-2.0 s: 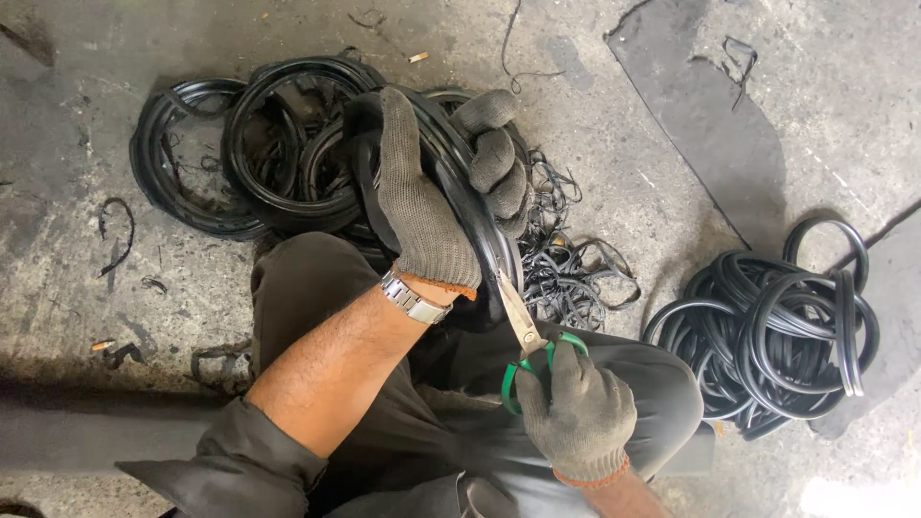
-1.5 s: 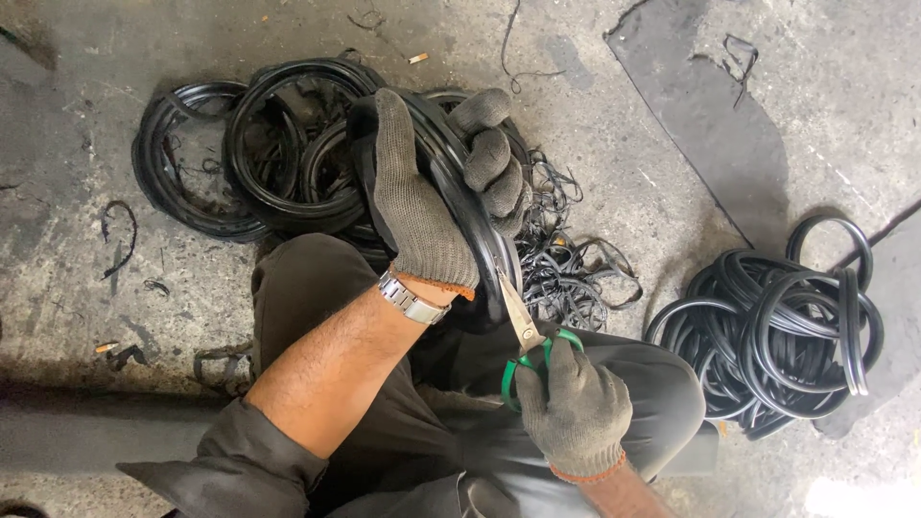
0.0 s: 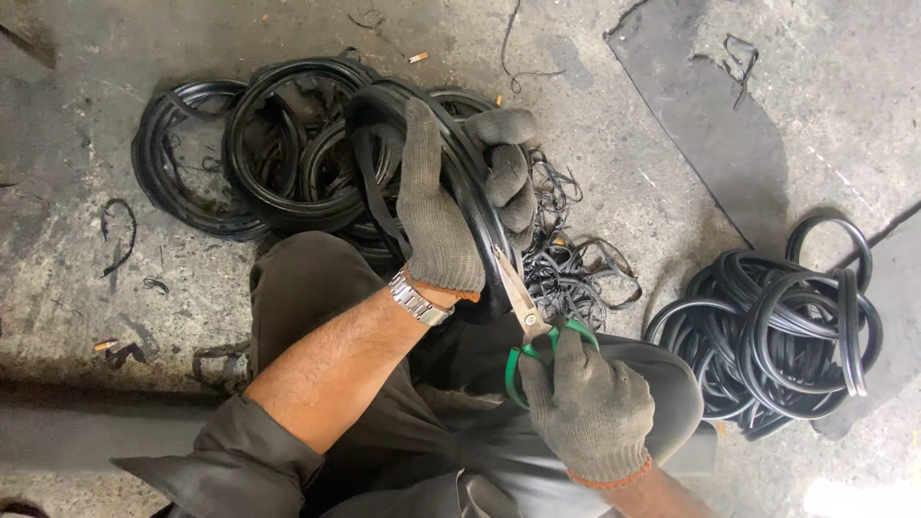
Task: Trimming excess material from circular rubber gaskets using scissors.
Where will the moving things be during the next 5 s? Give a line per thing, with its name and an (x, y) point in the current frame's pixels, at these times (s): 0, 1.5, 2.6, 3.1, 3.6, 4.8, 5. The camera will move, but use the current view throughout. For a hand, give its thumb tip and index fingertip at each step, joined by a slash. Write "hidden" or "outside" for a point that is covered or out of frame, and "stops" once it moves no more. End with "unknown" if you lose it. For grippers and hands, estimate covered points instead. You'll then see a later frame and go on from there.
black rubber gasket ring: (435, 199) (527, 247) (540, 239) (517, 231) (510, 227) stops
green-handled scissors: (532, 324) (616, 296) (631, 396) (601, 369) (593, 357) (601, 366) (596, 364)
left hand: (424, 129)/(521, 142) (600, 237)/(562, 260) (596, 300)/(617, 246) (568, 249)/(584, 206) (552, 238)/(564, 209) (571, 265)/(578, 229) (566, 264)/(566, 242)
right hand: (523, 358)/(567, 326) (564, 332)/(586, 301) (630, 393)/(639, 383) (590, 398)/(631, 367) (577, 391)/(620, 362) (596, 398)/(627, 368) (585, 397)/(624, 367)

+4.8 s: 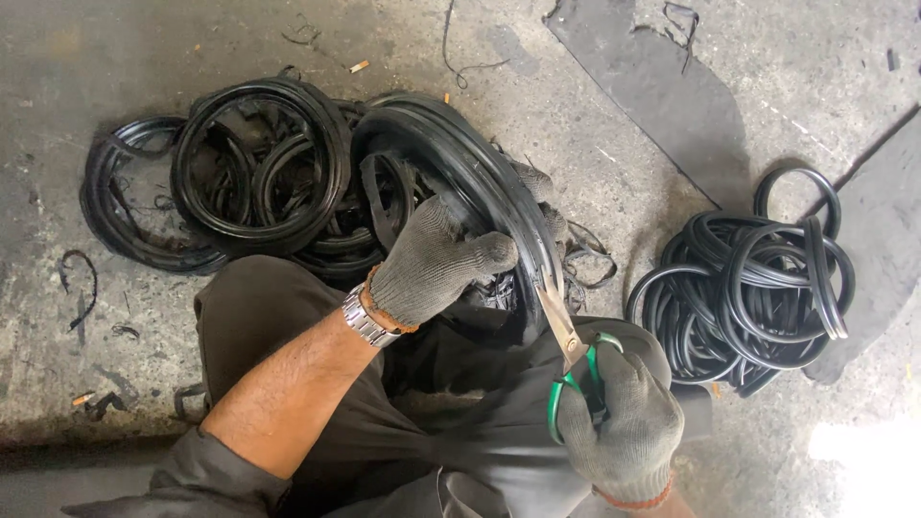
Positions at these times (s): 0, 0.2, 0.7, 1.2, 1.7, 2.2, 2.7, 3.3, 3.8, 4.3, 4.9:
green-handled scissors: (573, 348) (569, 347) (569, 345) (566, 347) (573, 336) (576, 343) (572, 338) (583, 339) (583, 336) (593, 333) (592, 327)
left hand: (515, 252)/(526, 215) (513, 251)/(517, 229) (510, 250)/(518, 212) (509, 259)/(516, 237) (514, 264)/(523, 226) (519, 274)/(524, 244) (520, 271)/(519, 243) (530, 281)/(536, 248) (530, 287)/(547, 243) (536, 290)/(553, 233) (536, 292)/(552, 232)
right hand: (572, 381)/(598, 347) (562, 381)/(596, 347) (566, 381)/(590, 346) (555, 382)/(597, 347) (564, 371)/(599, 335) (572, 383)/(604, 341) (564, 373)/(603, 335) (581, 381)/(612, 337) (575, 379)/(614, 331) (588, 370)/(618, 327) (587, 368)/(617, 329)

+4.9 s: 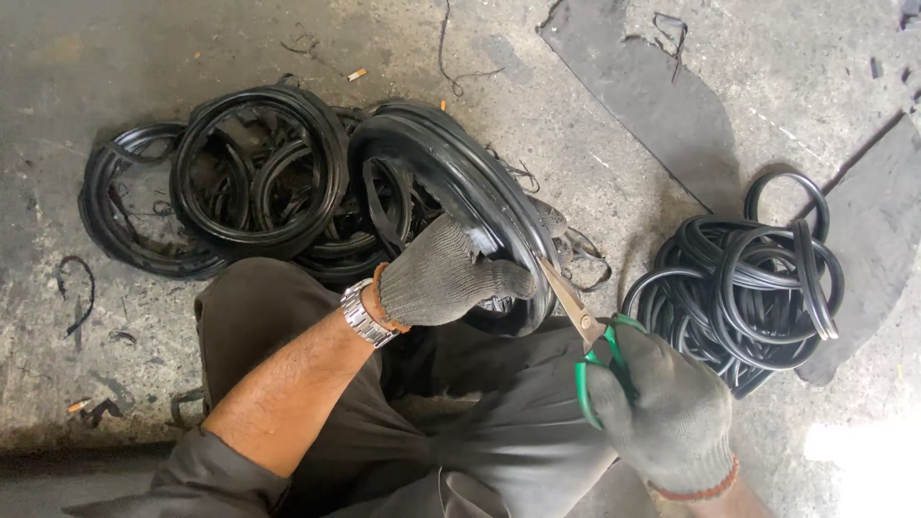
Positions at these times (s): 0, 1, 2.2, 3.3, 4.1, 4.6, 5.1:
green-handled scissors: (589, 327) (583, 328) (575, 306) (657, 381) (571, 347) (576, 338) (574, 333)
left hand: (534, 291)/(549, 233) (536, 293)/(537, 258) (550, 317)/(555, 272) (519, 270)/(547, 215) (495, 238)/(516, 188) (492, 237)/(515, 188) (491, 231)/(512, 184)
right hand: (584, 367)/(613, 328) (578, 365)/(617, 321) (573, 349)/(616, 314) (647, 373)/(645, 344) (563, 375)/(593, 344) (562, 376)/(603, 336) (566, 365)/(610, 330)

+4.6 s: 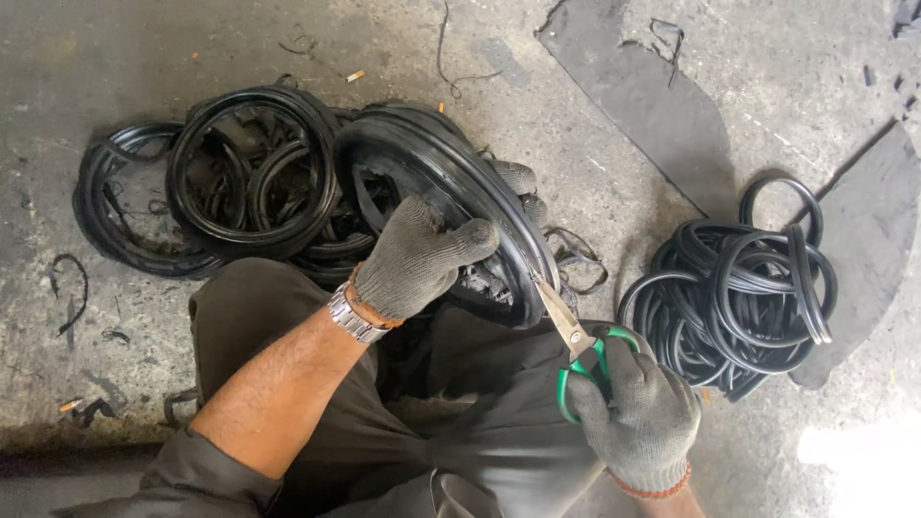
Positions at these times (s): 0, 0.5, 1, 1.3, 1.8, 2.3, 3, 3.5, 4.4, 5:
black rubber gasket ring: (445, 223) (442, 223) (442, 223) (448, 228) (457, 235) (449, 227) (449, 225) (457, 230) (463, 266) (416, 177)
green-handled scissors: (577, 340) (575, 335) (579, 327) (579, 315) (595, 340) (582, 337) (577, 328) (576, 309) (549, 341) (506, 319)
left hand: (493, 238)/(516, 189) (491, 233)/(512, 185) (504, 241)/(513, 220) (519, 271)/(545, 227) (525, 292)/(556, 236) (518, 287)/(531, 244) (524, 287)/(529, 257) (537, 311)/(546, 275) (456, 179)/(505, 196) (417, 164)/(496, 167)
right hand: (563, 378)/(605, 338) (567, 367)/(611, 332) (573, 364)/(619, 326) (578, 354)/(623, 315) (588, 372)/(621, 341) (572, 373)/(615, 341) (572, 363)/(622, 328) (577, 352)/(630, 311) (516, 382)/(528, 345) (504, 356)/(527, 324)

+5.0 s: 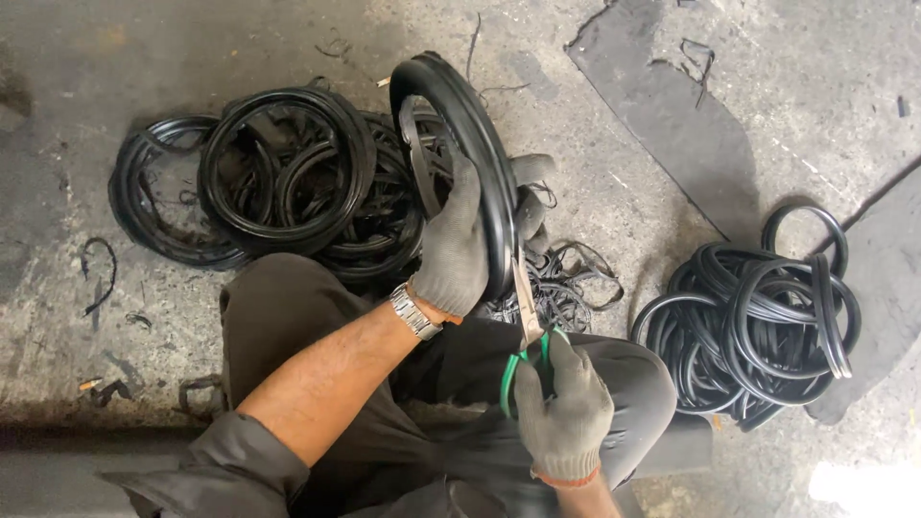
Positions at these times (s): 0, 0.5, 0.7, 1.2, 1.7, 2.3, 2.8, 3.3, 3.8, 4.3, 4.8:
black rubber gasket ring: (455, 180) (443, 203) (444, 188) (442, 189) (444, 191) (448, 195) (420, 194) (441, 214) (470, 218) (481, 215) (503, 226)
green-handled scissors: (530, 325) (532, 318) (534, 312) (537, 288) (535, 307) (554, 264) (584, 303) (493, 327) (502, 318) (518, 285) (531, 264)
left hand: (458, 167)/(533, 175) (466, 172)/(530, 172) (464, 186)/(506, 197) (472, 180)/(526, 191) (471, 186)/(508, 203) (501, 197)/(536, 193) (466, 141)/(476, 170) (449, 147)/(462, 177) (492, 179)/(491, 190) (509, 195)/(502, 198) (511, 195)/(512, 221)
right hand: (525, 362)/(551, 332) (521, 351)/(559, 327) (522, 346)/(562, 322) (527, 330)/(564, 304) (526, 344)/(560, 321) (535, 298)/(573, 281) (570, 329)/(592, 306) (492, 366)/(512, 338) (491, 353)/(514, 332) (512, 319)/(523, 301) (494, 298)/(515, 274)

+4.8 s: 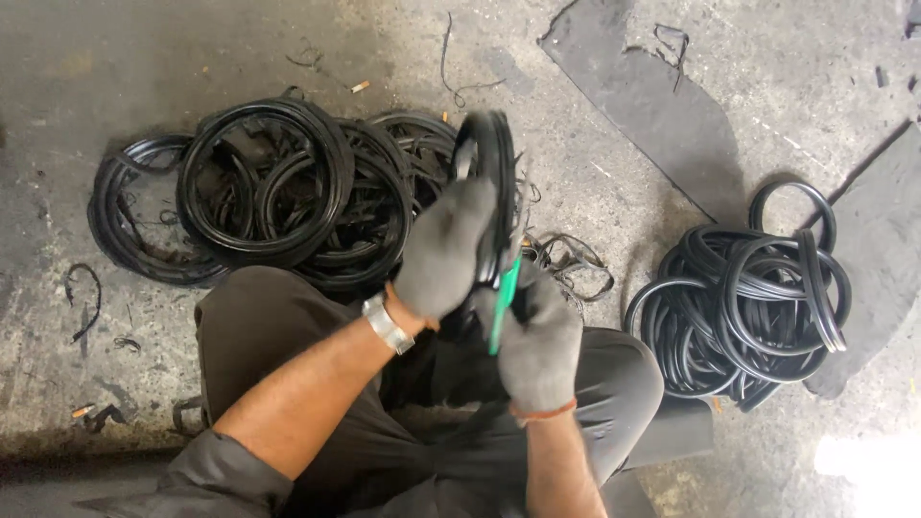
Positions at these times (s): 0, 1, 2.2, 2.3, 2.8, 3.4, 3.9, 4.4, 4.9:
black rubber gasket ring: (481, 223) (440, 203) (464, 237) (466, 244) (451, 211) (453, 205) (466, 208) (465, 225) (435, 206)
green-handled scissors: (512, 259) (472, 320) (470, 285) (471, 294) (475, 335) (488, 306) (528, 256) (536, 306) (522, 330)
left hand: (484, 191)/(489, 217) (440, 151)/(458, 168) (476, 162)/(485, 191) (476, 161)/(486, 183) (449, 154)/(469, 155) (463, 166)/(474, 189) (502, 211)/(502, 205) (476, 185)/(485, 192) (448, 159)/(464, 170)
right hand: (477, 295)/(497, 271) (463, 359)/(485, 328) (455, 325)/(476, 297) (454, 332)/(476, 303) (473, 372)/(493, 342) (478, 346)/(500, 321) (527, 283)/(533, 272) (539, 328)/(525, 323) (525, 363)/(529, 338)

